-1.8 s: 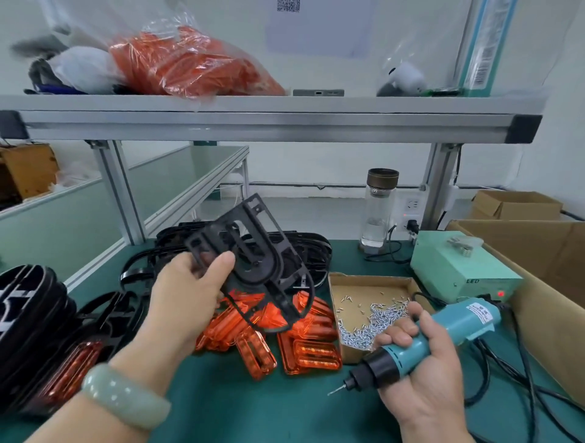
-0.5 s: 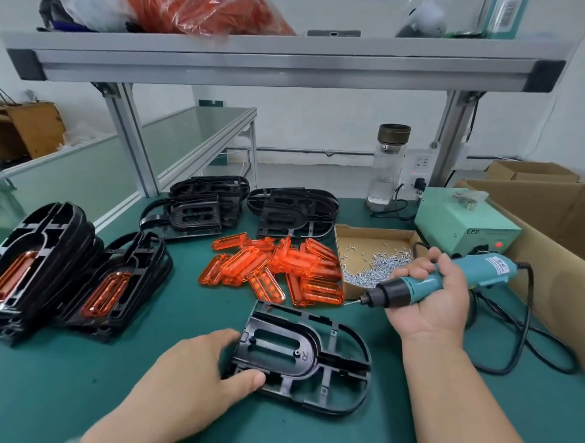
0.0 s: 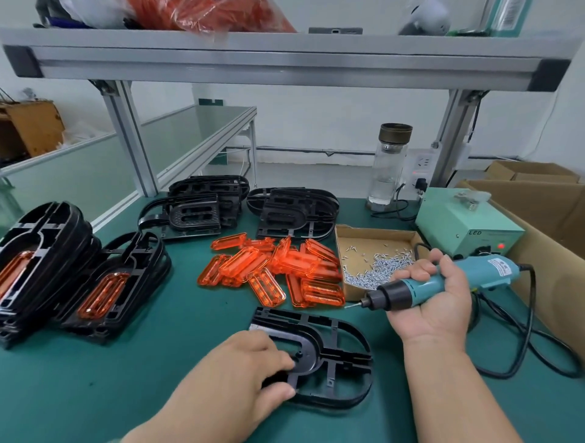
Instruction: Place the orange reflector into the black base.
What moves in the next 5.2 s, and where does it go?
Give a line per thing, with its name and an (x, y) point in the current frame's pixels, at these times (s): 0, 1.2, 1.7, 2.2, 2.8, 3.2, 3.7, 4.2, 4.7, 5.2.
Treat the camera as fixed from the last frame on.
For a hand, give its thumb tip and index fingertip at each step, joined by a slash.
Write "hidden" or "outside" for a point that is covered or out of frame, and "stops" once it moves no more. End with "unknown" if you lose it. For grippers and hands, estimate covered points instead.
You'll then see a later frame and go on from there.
orange reflector: (267, 288) (250, 276) (283, 279) (280, 282) (279, 297) (271, 298) (267, 303) (282, 345) (281, 346) (288, 345)
left hand: (306, 375)/(311, 336) (244, 268)/(248, 274) (281, 300)/(289, 269) (288, 303)/(287, 257) (277, 291)/(274, 296) (272, 306)/(275, 296) (266, 283)/(288, 277) (297, 321)/(303, 316) (292, 338)/(288, 338) (291, 338)/(304, 331)

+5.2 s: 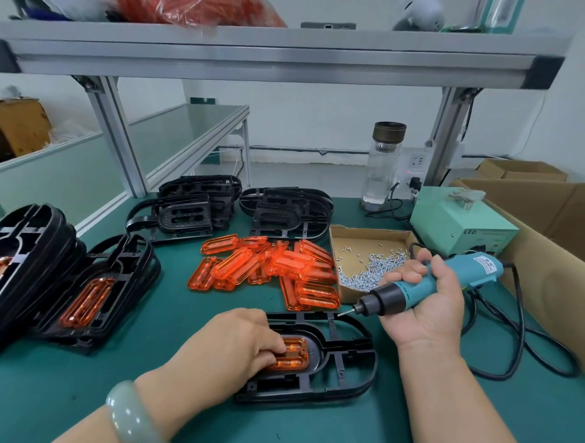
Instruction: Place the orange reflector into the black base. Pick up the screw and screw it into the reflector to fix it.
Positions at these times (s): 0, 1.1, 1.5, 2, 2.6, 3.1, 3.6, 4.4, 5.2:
teal electric screwdriver: (426, 285) (430, 283) (428, 282) (426, 282) (428, 282) (439, 278) (429, 280) (424, 279) (430, 279)
left hand: (285, 343)/(299, 335) (349, 264)/(352, 267) (366, 251)/(365, 260) (354, 239)/(354, 243) (262, 274)/(271, 267) (289, 292)/(291, 275) (305, 303)/(316, 299) (308, 305)/(317, 300) (310, 313)/(315, 287)
right hand: (429, 255)/(425, 252) (430, 250)/(426, 249) (426, 249)/(423, 248) (421, 249)/(420, 247) (424, 248)/(425, 251) (433, 239)/(435, 249) (427, 241)/(426, 252) (412, 242)/(418, 249) (417, 242)/(422, 245)

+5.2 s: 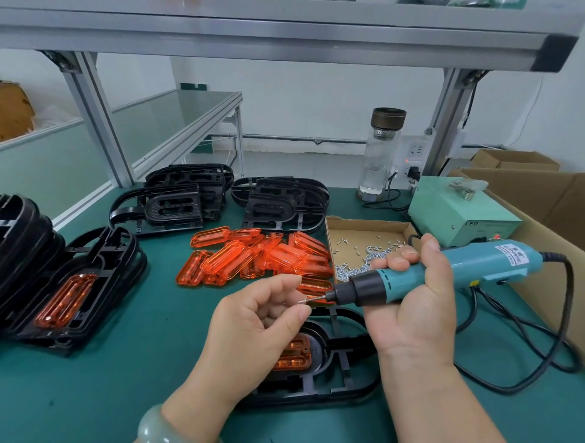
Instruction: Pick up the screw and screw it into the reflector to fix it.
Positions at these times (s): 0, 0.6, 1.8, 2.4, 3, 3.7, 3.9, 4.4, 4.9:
teal electric screwdriver: (433, 275) (443, 269) (424, 249) (415, 237) (332, 221) (361, 228) (351, 224) (399, 249) (418, 248)
small silver screw: (303, 301) (315, 311) (311, 342) (307, 349) hidden hidden hidden hidden hidden
left hand: (305, 312)/(311, 285) (281, 326)/(287, 330) (291, 347)/(297, 345) (293, 347)/(298, 341) (292, 347)/(298, 342) (293, 343)/(296, 340) (292, 344)/(295, 342) (295, 344)/(298, 342) (305, 345)/(308, 339)
right hand: (421, 236)/(425, 239) (420, 234)/(430, 240) (374, 242)/(383, 231) (349, 245)/(361, 230) (279, 255)/(282, 225) (299, 255)/(304, 236) (292, 260)/(296, 249) (328, 267)/(334, 243) (343, 272)/(345, 246)

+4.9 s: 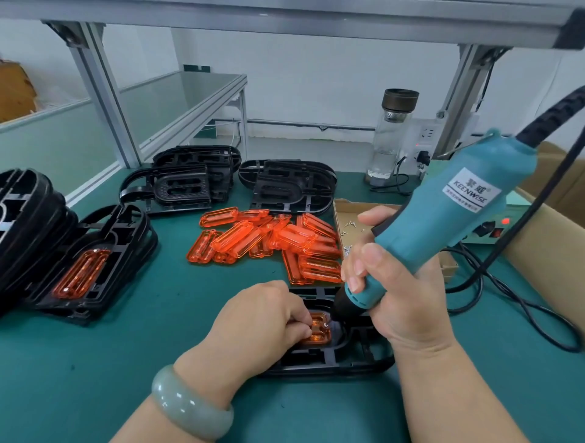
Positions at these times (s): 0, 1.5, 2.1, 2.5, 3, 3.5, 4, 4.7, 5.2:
teal electric screwdriver: (434, 221) (490, 228) (476, 233) (471, 239) (473, 248) (460, 250) (453, 251) stops
left hand: (314, 320)/(317, 314) (362, 227)/(370, 224) (354, 237)/(346, 239) (380, 222)/(357, 239) (300, 248)/(302, 246) (301, 272)/(303, 258) (316, 274)/(316, 262) (329, 274)/(337, 287) (330, 275)/(339, 285)
right hand: (358, 246)/(360, 219) (451, 215)/(454, 194) (443, 216)/(442, 199) (457, 217)/(452, 203) (457, 218)/(461, 210) (449, 220)/(452, 213) (445, 219)/(446, 215) (447, 220)/(447, 216) (440, 218)/(442, 215)

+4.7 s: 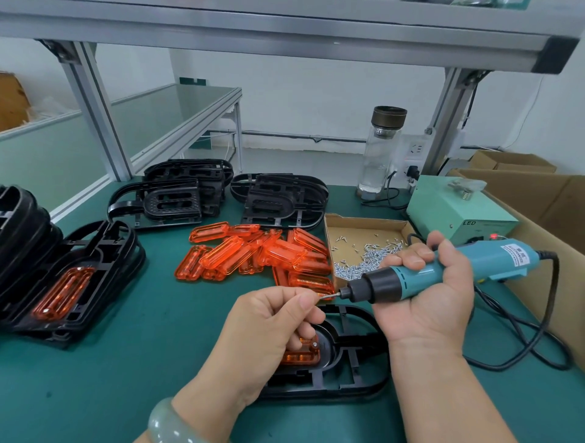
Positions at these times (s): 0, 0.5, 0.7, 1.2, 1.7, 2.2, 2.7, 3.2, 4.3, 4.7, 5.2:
black plastic base frame: (318, 353) (318, 353) (318, 353) (318, 353) (318, 353) (317, 352) (339, 362) (342, 366) stops
orange reflector: (297, 353) (297, 353) (297, 353) (297, 353) (297, 353) (290, 348) (311, 360) stops
teal electric screwdriver: (439, 271) (439, 271) (440, 270) (442, 270) (443, 270) (446, 270) (423, 261) (416, 253) (400, 248) (393, 239) (341, 225)
small silver screw: (315, 345) (315, 345) (315, 345) (315, 345) (315, 345) (316, 344) (341, 353) (342, 356) hidden hidden hidden
small silver screw: (322, 297) (322, 298) (323, 297) (320, 300) (318, 300) (314, 302) (300, 333) (293, 347) (291, 359) (290, 361) (286, 367)
left hand: (316, 295)/(325, 307) (318, 296)/(327, 306) (315, 295)/(325, 310) (318, 304)/(324, 291) (315, 305)/(323, 293) (274, 377)/(275, 288) (305, 400)/(298, 293) (296, 365)/(300, 298) (295, 370)/(300, 298) (294, 368)/(300, 299) (300, 368)/(307, 322)
right hand: (434, 238)/(435, 235) (427, 237)/(429, 234) (425, 237)/(430, 235) (423, 238)/(431, 234) (423, 238)/(430, 235) (423, 235)/(430, 237) (383, 237)/(393, 232) (363, 244)/(370, 232) (340, 253)/(346, 236) (324, 256)/(332, 236) (278, 263)/(276, 236)

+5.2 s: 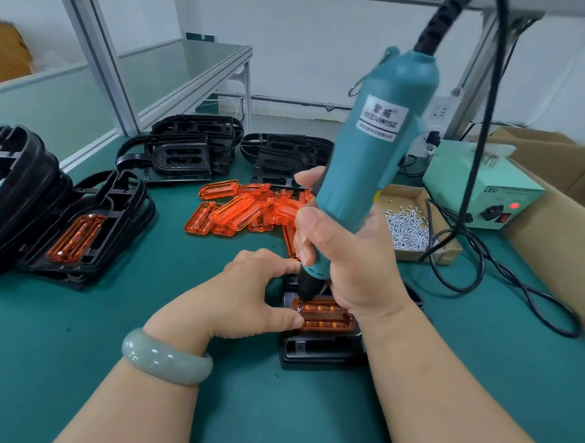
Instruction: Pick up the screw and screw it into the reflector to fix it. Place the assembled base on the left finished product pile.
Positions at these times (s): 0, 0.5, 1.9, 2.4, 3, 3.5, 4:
black plastic base frame: (349, 322) (349, 322) (349, 322) (353, 321) (307, 296) (153, 206) (106, 201)
orange reflector: (324, 314) (324, 314) (324, 314) (333, 317) (288, 296) (138, 220) (101, 211)
teal electric screwdriver: (364, 169) (370, 173) (464, 210) (472, 220) (470, 226) (437, 230) (436, 228)
left hand: (308, 319)/(317, 277) (313, 324)/(317, 279) (313, 321)/(312, 255) (360, 377)/(361, 265) (318, 341)/(315, 258) (188, 234)/(148, 180) (147, 217)/(98, 188)
right hand: (295, 209)/(294, 179) (301, 216)/(306, 201) (435, 190)/(441, 174) (460, 189)/(464, 184) (468, 195)/(473, 191) (444, 199)/(448, 195) (435, 196)/(440, 194)

